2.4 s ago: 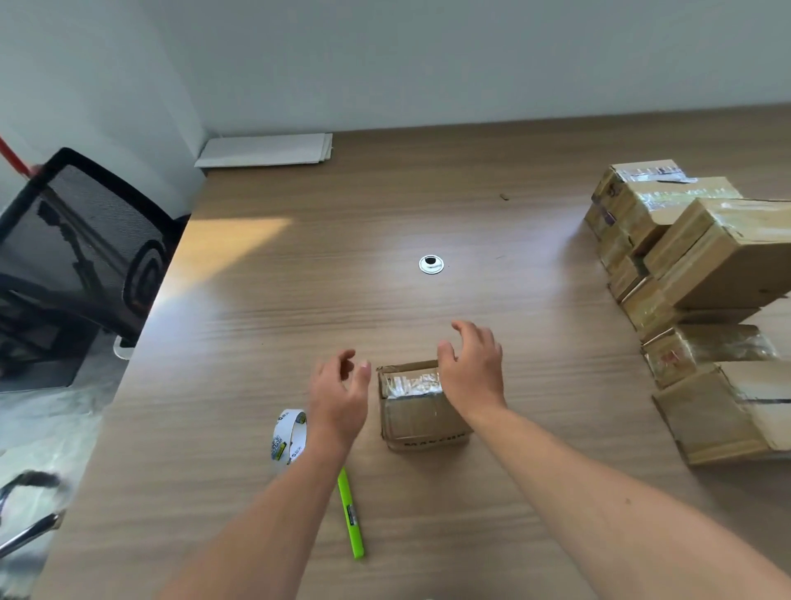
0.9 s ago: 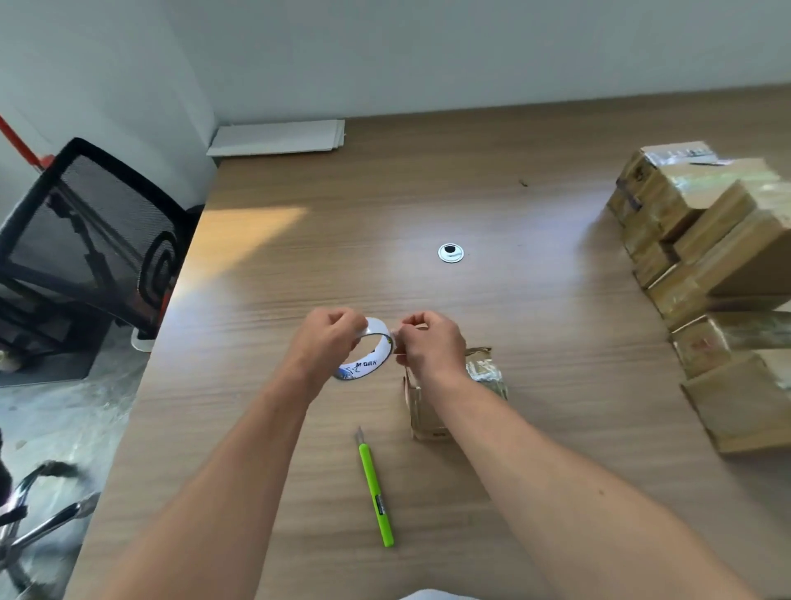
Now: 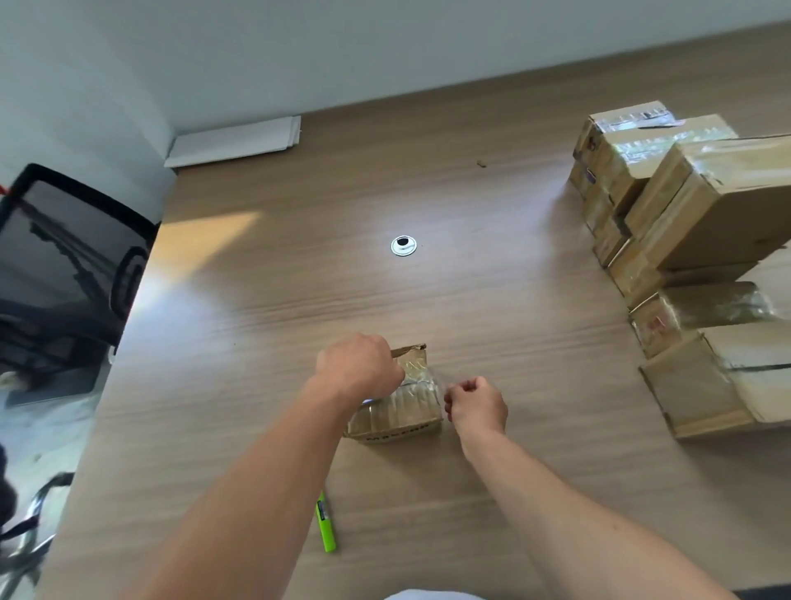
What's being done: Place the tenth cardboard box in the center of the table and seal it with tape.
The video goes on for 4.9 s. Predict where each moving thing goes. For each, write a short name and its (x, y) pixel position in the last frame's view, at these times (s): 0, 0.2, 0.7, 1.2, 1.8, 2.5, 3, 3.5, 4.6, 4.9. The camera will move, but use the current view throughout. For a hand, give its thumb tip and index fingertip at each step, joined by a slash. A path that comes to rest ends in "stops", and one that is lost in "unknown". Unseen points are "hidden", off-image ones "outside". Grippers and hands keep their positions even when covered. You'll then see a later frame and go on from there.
small cardboard box: (398, 396) (398, 396) (394, 401) (389, 402) (376, 396) (377, 395) (376, 396) (394, 384) (398, 391) (404, 388)
roll of clear tape: hidden hidden hidden hidden (321, 399) (303, 406) (298, 411) (316, 388) (385, 360) (388, 357)
left hand: (387, 364)/(376, 367) (387, 364)/(378, 365) (390, 365)/(379, 365) (401, 365)/(380, 378) (347, 371)/(308, 392) (325, 380)/(303, 401) (316, 387)/(298, 406) (335, 364)/(324, 387) (383, 335)/(379, 357) (393, 329)/(380, 358)
right hand: (448, 387)/(450, 397) (461, 388)/(465, 396) (427, 369)/(429, 396) (422, 373)/(427, 380) (421, 370)/(418, 385) (424, 369)/(422, 383) (422, 370)/(418, 383) (438, 365)/(423, 375) (413, 341)/(419, 323) (425, 345)/(445, 330)

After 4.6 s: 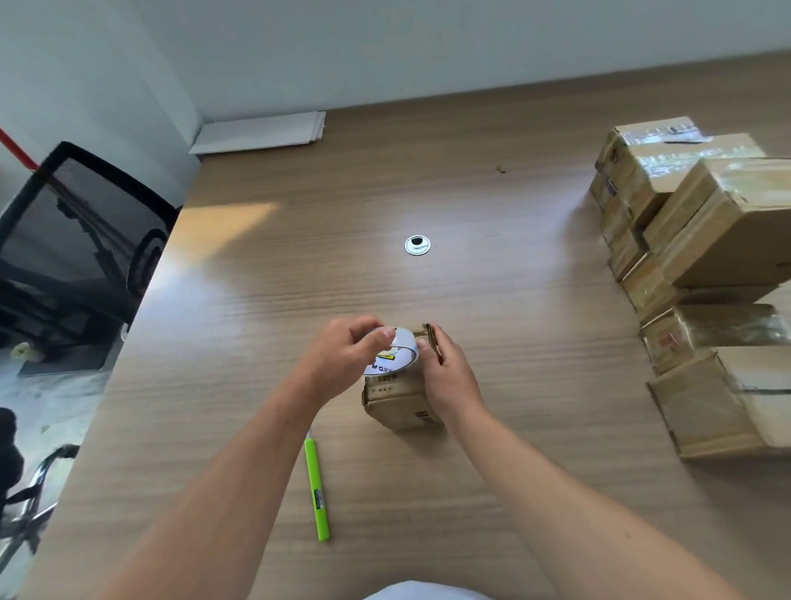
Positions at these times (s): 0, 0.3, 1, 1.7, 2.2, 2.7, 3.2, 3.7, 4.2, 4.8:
small cardboard box: (402, 387) (408, 385) (410, 379) (403, 387) (409, 388) (402, 385) (397, 387) (400, 383) (404, 383) (421, 372)
roll of clear tape: (392, 353) (395, 350) (355, 385) (395, 360) (409, 362) (362, 378) (336, 389) (338, 406) (350, 402) (355, 381)
left hand: (392, 329)/(386, 351) (402, 323)/(387, 352) (367, 361)/(355, 383) (395, 345)/(392, 362) (419, 338)/(387, 366) (382, 347)/(351, 371) (355, 362)/(317, 386) (351, 379)/(322, 408) (353, 376)/(348, 402) (366, 359)/(343, 381)
right hand: (421, 339)/(428, 321) (432, 344)/(453, 331) (436, 347)/(430, 367) (457, 353)/(457, 354) (448, 349)/(438, 363) (438, 346)/(436, 359) (417, 350)/(428, 356) (430, 347)/(429, 359) (409, 364)/(432, 351) (445, 347)/(445, 350)

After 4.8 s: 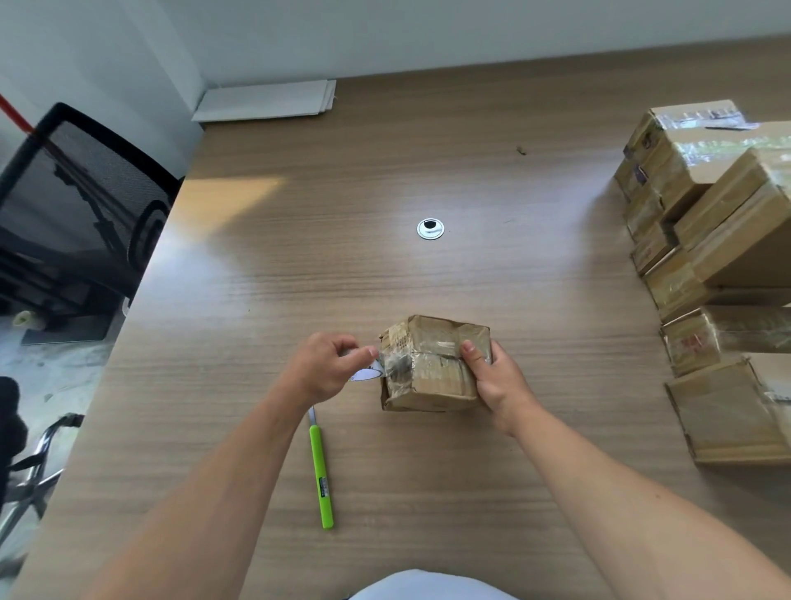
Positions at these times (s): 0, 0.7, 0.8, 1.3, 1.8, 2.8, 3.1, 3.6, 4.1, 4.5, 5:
roll of clear tape: (365, 371) (346, 356) (352, 359) (371, 370) (379, 365) (379, 377) (379, 377) (378, 378) (380, 382) stops
green utility knife: (320, 471) (320, 471) (320, 471) (320, 471) (320, 471) (320, 471) (320, 484) (314, 355) (337, 342) (346, 335) (345, 334)
left hand: (377, 348)/(353, 371) (353, 337)/(333, 358) (364, 339)/(346, 357) (386, 344)/(387, 357) (386, 348)/(383, 354) (324, 374)/(326, 383) (333, 428)/(318, 422) (368, 355)/(372, 347) (380, 357)/(387, 351) (388, 360)/(389, 355) (391, 353)/(391, 348)
right hand: (459, 340)/(458, 342) (463, 343)/(457, 341) (465, 342)/(458, 341) (476, 340)/(459, 344) (438, 317)/(465, 304) (446, 321)/(459, 313) (447, 321)/(457, 319) stops

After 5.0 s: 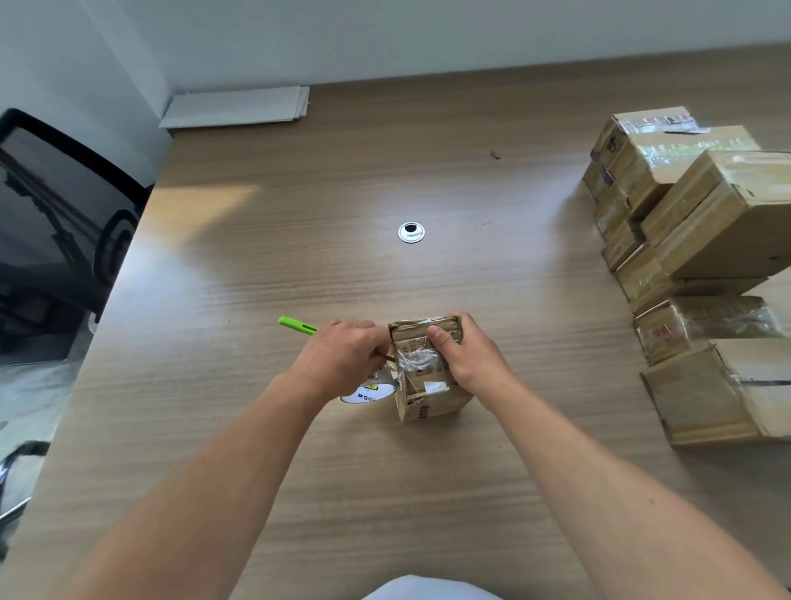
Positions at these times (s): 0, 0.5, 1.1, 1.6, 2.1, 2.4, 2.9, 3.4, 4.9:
small cardboard box: (428, 369) (427, 367) (426, 367) (426, 367) (427, 366) (414, 370) (394, 378) (396, 396) (400, 396)
roll of clear tape: (368, 390) (365, 383) (362, 384) (365, 396) (360, 421) (315, 412) (273, 386) (257, 404) (263, 410)
green utility knife: (336, 339) (318, 392) (298, 444) stops
left hand: (380, 357)/(380, 351) (318, 395)/(318, 388) (318, 378)/(309, 371) (391, 373)/(398, 367) (373, 387)/(370, 389) (317, 374)/(322, 377) (268, 371)/(275, 370) (287, 409)/(281, 385) (371, 382)/(371, 374)
right hand: (430, 325)/(440, 322) (430, 323)/(440, 326) (428, 323)/(437, 327) (428, 322)/(438, 326) (430, 323)/(439, 327) (421, 323)/(428, 331) (422, 342)/(416, 348) (443, 371)/(441, 364) (427, 378)/(426, 387)

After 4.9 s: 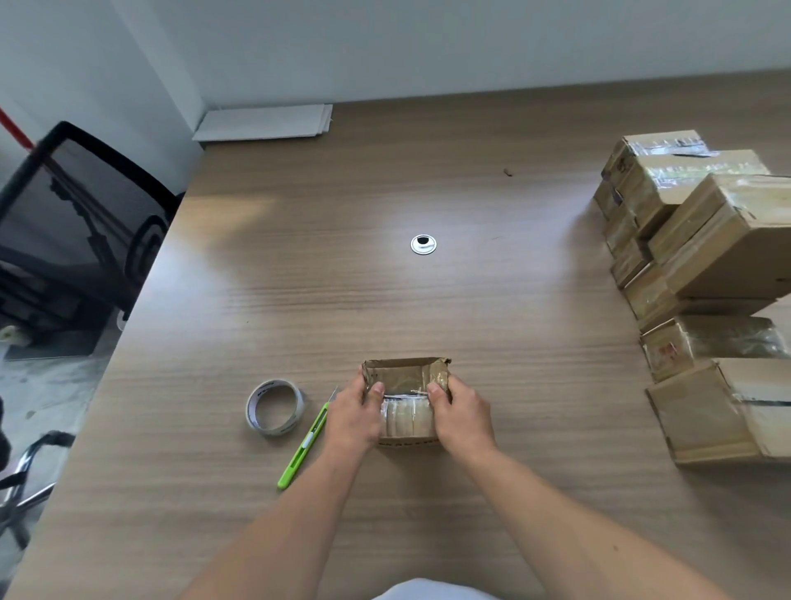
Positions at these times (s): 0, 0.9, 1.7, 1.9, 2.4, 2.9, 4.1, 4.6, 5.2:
small cardboard box: (405, 401) (405, 400) (403, 398) (403, 398) (408, 393) (400, 388) (401, 373) stops
left hand: (378, 386)/(379, 378) (380, 384)/(373, 410) (380, 379)/(372, 406) (374, 378)/(369, 409) (388, 370)/(369, 393) (366, 363)/(367, 391) (386, 355)/(384, 359) (394, 350)/(390, 355) (374, 356)/(380, 372)
right hand: (432, 384)/(431, 393) (422, 386)/(433, 375) (423, 379)/(436, 370) (429, 375)/(442, 367) (432, 372)/(447, 369) (457, 359)/(446, 368) (415, 352)/(415, 342) (404, 350)/(412, 344) (413, 356)/(410, 360)

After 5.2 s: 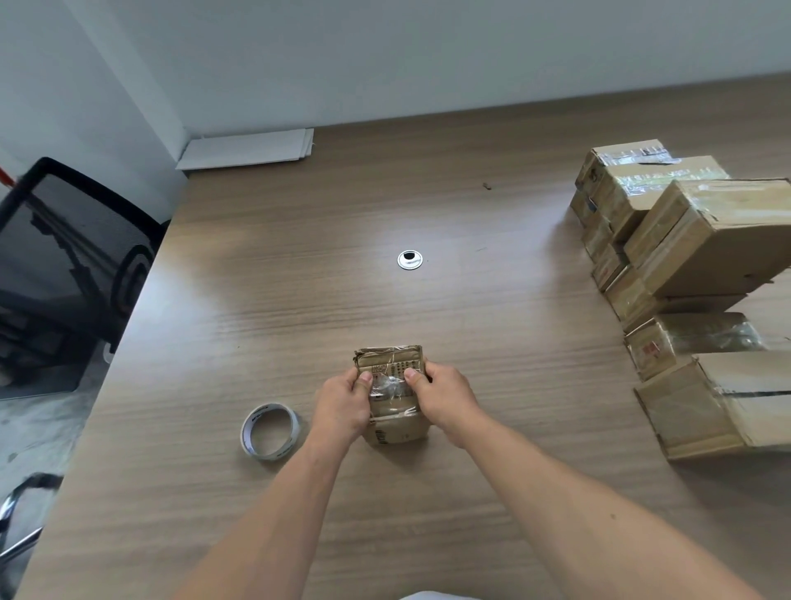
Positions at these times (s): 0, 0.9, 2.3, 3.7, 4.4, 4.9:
small cardboard box: (392, 393) (374, 403) (359, 401) (388, 407) stops
left hand: (367, 373)/(374, 389) (355, 382)/(356, 397) (341, 382)/(352, 394) (379, 398)/(374, 402) (360, 403)/(373, 413) (375, 394)/(371, 397)
right hand: (405, 370)/(403, 375) (385, 381)/(389, 386) (399, 388)/(385, 383) (391, 394)/(421, 387) (413, 385)/(415, 385) (403, 388)/(413, 387)

